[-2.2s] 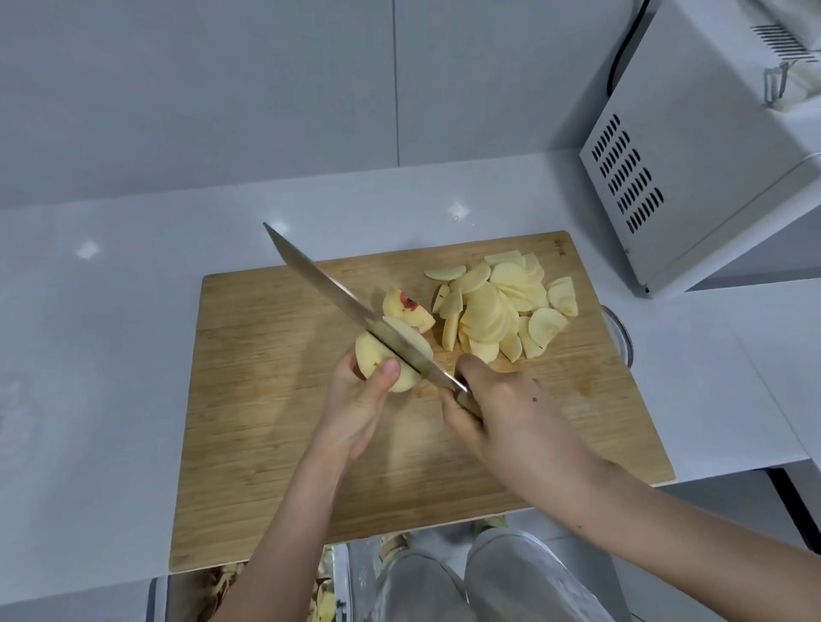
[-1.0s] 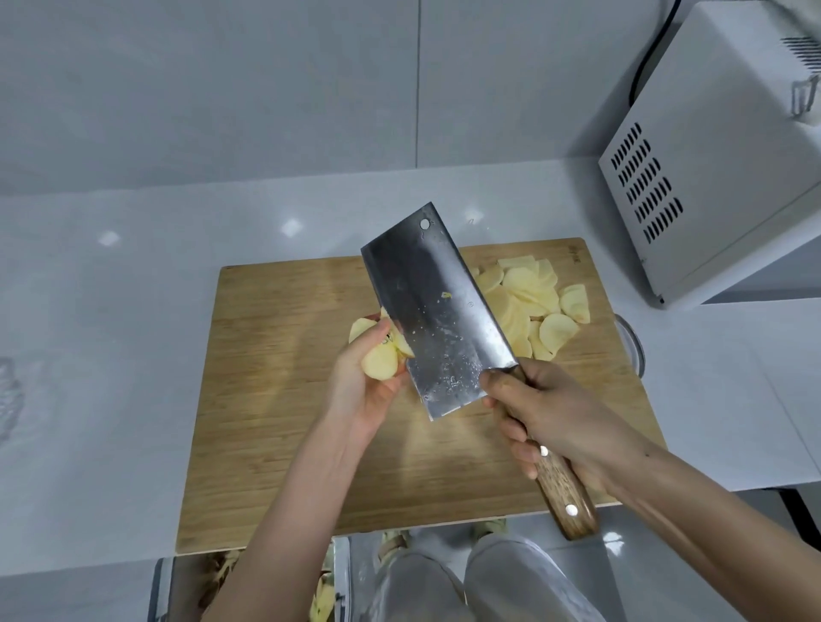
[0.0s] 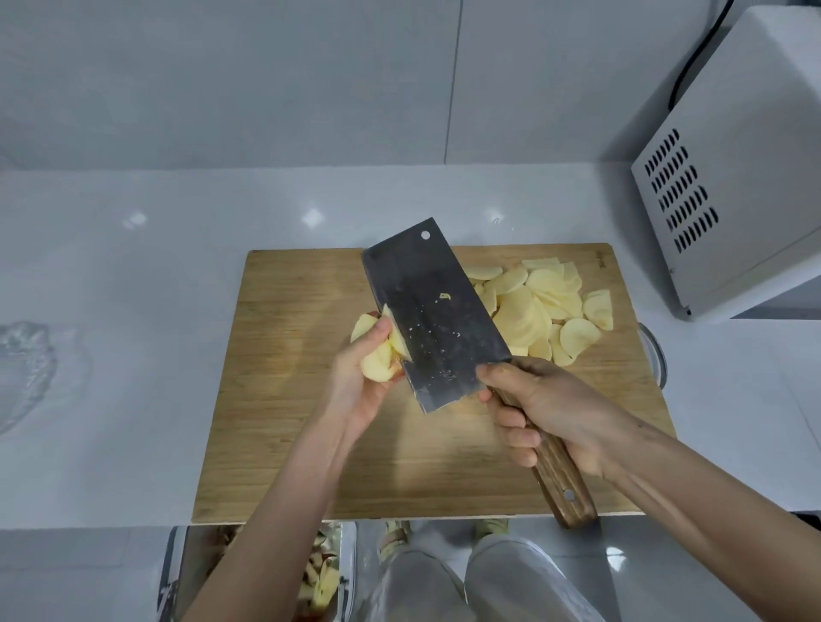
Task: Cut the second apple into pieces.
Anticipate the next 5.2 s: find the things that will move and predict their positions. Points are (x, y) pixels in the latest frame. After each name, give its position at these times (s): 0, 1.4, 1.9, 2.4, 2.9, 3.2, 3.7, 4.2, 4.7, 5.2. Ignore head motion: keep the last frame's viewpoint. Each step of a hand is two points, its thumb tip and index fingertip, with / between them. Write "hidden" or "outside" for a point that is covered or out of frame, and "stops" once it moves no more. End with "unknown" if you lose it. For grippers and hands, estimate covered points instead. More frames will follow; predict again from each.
cleaver with wooden handle: (453, 342) (414, 365) (461, 315) (461, 342) (462, 357) (444, 353) (436, 367) (437, 367) (433, 369) (427, 374)
peeled apple half: (378, 345) (300, 395) (382, 351) (388, 388) (386, 391) (385, 393) (409, 396) (406, 399) (410, 399) (412, 401)
left hand: (403, 322)/(400, 317) (294, 376)/(308, 369) (393, 360)/(387, 334) (407, 409)/(379, 342) (345, 393)/(334, 412) (377, 384)/(357, 385) (411, 410)/(397, 393) (342, 387)/(347, 394) (411, 405)/(409, 389) (410, 407)/(411, 390)
right hand: (468, 369)/(481, 395) (436, 391)/(445, 401) (474, 354)/(482, 370) (477, 373)/(484, 390) (481, 388)/(491, 403) (474, 392)/(488, 405) (480, 403)/(496, 412) (478, 404)/(496, 414) (476, 408)/(496, 418) (473, 412)/(491, 420)

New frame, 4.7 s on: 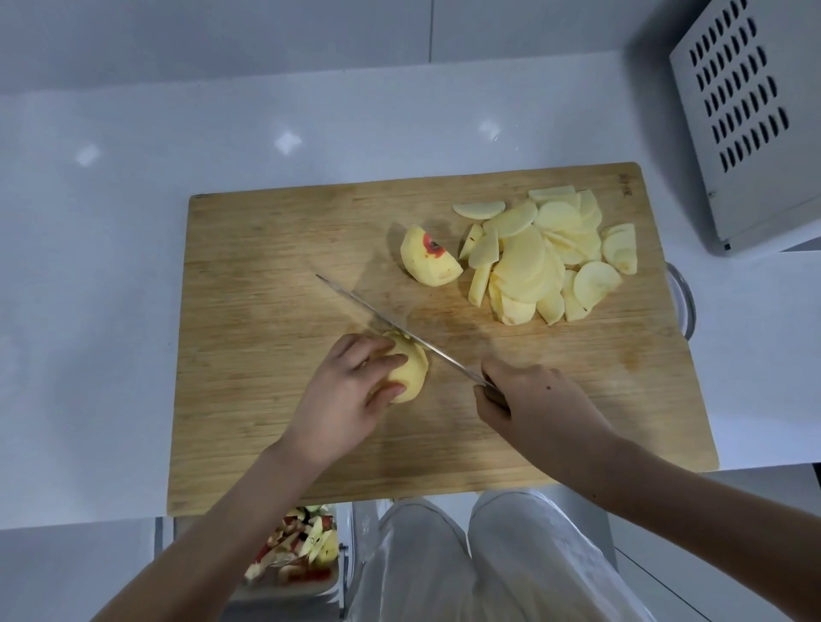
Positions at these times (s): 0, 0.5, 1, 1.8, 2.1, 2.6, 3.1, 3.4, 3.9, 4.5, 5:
cleaver with wooden handle: (423, 344) (417, 350) (417, 336) (416, 345) (406, 344) (412, 350) (422, 329) (462, 308) (443, 333) (446, 333) (450, 329)
peeled apple half: (400, 368) (403, 370) (402, 370) (402, 372) (403, 374) (404, 375) (399, 370) (425, 349) stops
left hand: (401, 381)/(398, 360) (399, 383)/(400, 360) (398, 382)/(399, 362) (395, 384)/(398, 361) (398, 382)/(399, 359) (394, 397)/(399, 359) (388, 408)/(396, 364) (414, 384)/(422, 341) stops
right hand: (477, 386)/(501, 403) (474, 392)/(496, 404) (466, 379)/(487, 392) (475, 391)/(496, 402) (467, 388)/(488, 405) (476, 397)/(499, 409) (469, 371)/(484, 386) (518, 357)/(528, 362) (496, 374)/(519, 386) (506, 374)/(530, 386) (509, 378)/(535, 392)

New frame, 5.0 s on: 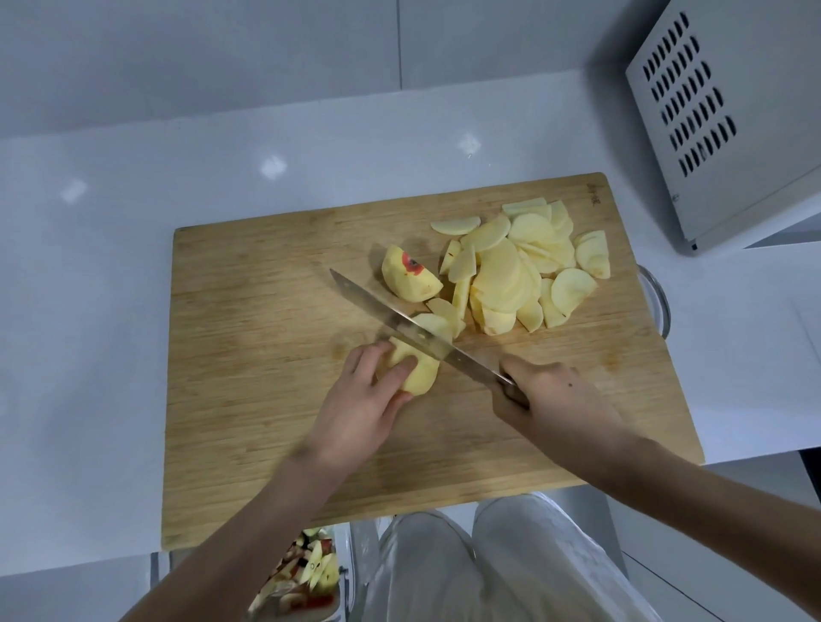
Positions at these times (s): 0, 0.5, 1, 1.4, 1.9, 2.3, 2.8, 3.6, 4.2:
cleaver with wooden handle: (432, 344) (413, 342) (429, 344) (422, 334) (426, 343) (422, 335) (420, 345) (405, 336) (414, 343)
right hand: (493, 387)/(517, 399) (469, 376)/(491, 387) (483, 384)/(507, 398) (469, 370)/(478, 379) (488, 384)/(516, 399) (471, 371)/(487, 383) (479, 384)/(503, 399) (452, 372)/(462, 375) (471, 380)/(486, 389)

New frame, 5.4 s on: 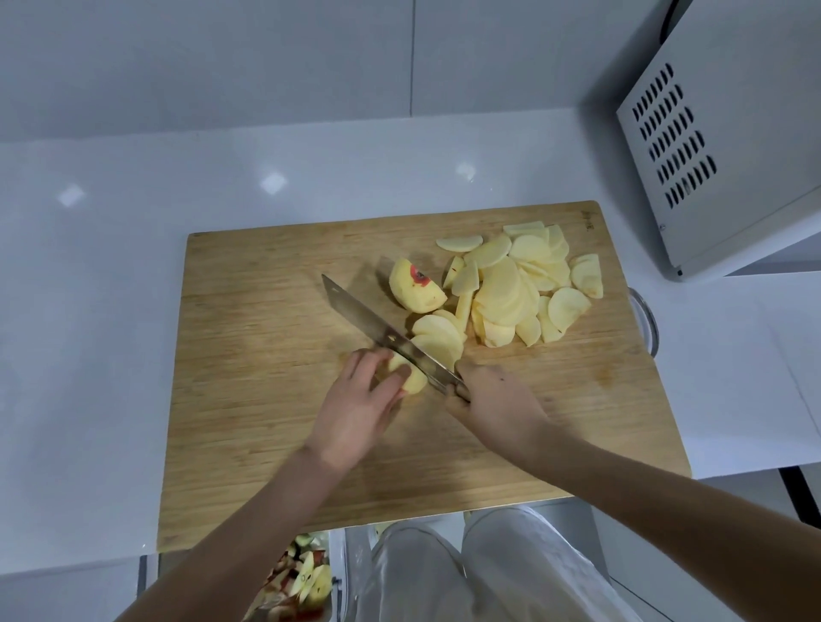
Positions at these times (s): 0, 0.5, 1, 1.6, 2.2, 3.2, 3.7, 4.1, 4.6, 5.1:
left hand: (399, 389)/(402, 367) (397, 391)/(395, 370) (399, 384)/(397, 368) (399, 384)/(396, 369) (397, 385)/(395, 369) (389, 375)/(382, 378) stops
right hand: (446, 384)/(458, 390) (469, 387)/(492, 399) (447, 384)/(459, 393) (445, 388)/(461, 399) (462, 393)/(484, 406) (438, 391)/(453, 398) (455, 391)/(474, 401) (442, 391)/(457, 404) (453, 391)/(477, 408) (429, 391)/(443, 401)

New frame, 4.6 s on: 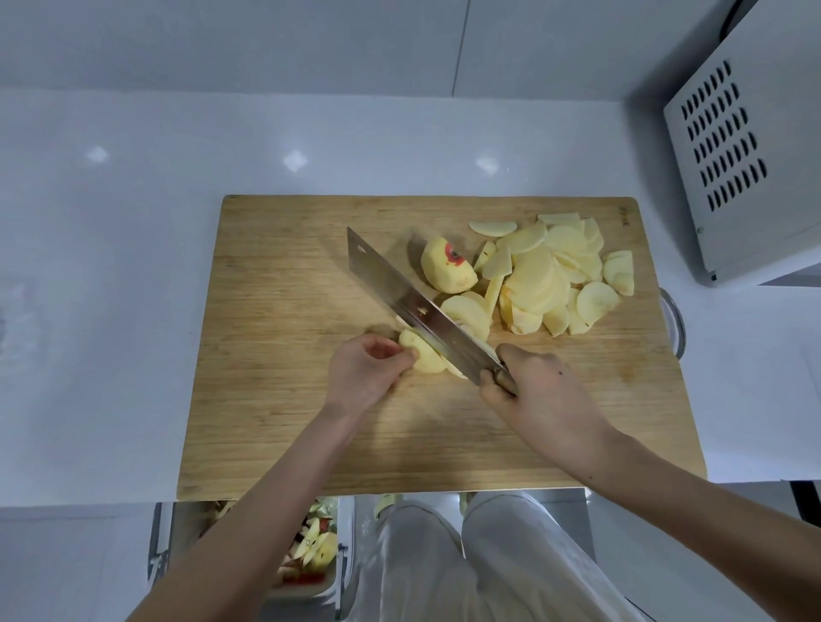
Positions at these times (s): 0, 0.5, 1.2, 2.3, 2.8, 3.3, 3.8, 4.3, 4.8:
cleaver with wooden handle: (436, 326) (421, 326) (418, 329) (418, 330) (416, 330) (416, 327) (424, 317) (419, 333) (428, 325)
right hand: (482, 371)/(508, 387) (455, 370)/(468, 381) (457, 374)/(470, 387) (460, 379)/(475, 392) (456, 377)/(469, 389) (457, 373)/(470, 385) (461, 372)/(483, 392) (458, 382)/(474, 397) (469, 372)/(487, 388)

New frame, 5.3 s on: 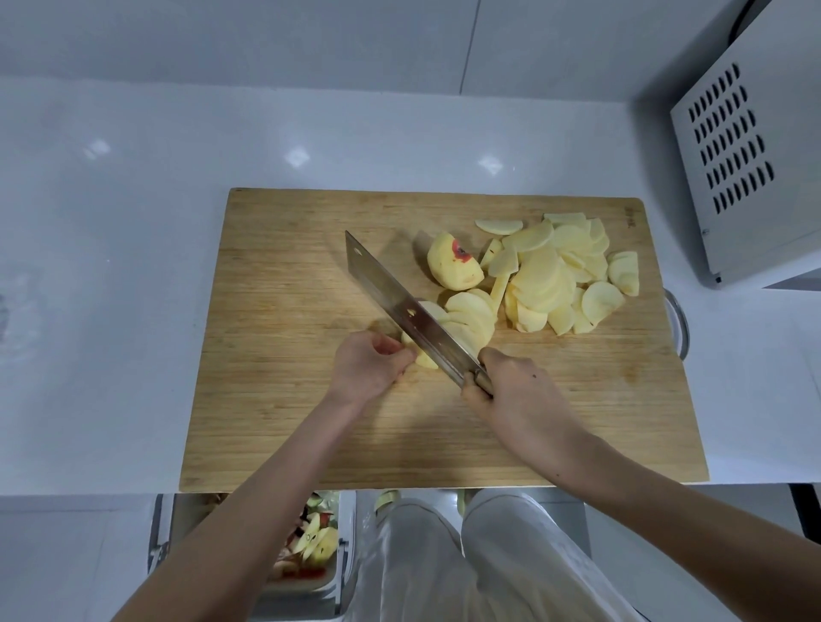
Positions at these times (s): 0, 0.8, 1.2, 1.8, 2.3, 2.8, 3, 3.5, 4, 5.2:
cleaver with wooden handle: (423, 326) (421, 326) (420, 328) (527, 305) (569, 324) (594, 313) (629, 320) (679, 317) (723, 303) (720, 290)
bunch of thin apple slices: (466, 323) (466, 323) (466, 323) (466, 323) (582, 314) (582, 289) (584, 299) (619, 292) (568, 255) (527, 286)
left hand: (415, 349)/(409, 363) (416, 349)/(409, 369) (420, 347)/(411, 355) (479, 336)/(456, 338) (614, 336)/(602, 310) (629, 316)/(646, 299) (586, 298)/(597, 277) (706, 312)/(674, 296) (588, 271)/(570, 275) (479, 225)/(452, 222)
right hand: (463, 373)/(476, 381) (461, 371)/(476, 383) (458, 376)/(471, 388) (579, 375)/(605, 386) (644, 415)/(660, 380) (662, 395)/(686, 365) (696, 406)/(718, 375) (754, 398)/(771, 377) (793, 387)/(810, 368) (783, 338)/(802, 328)

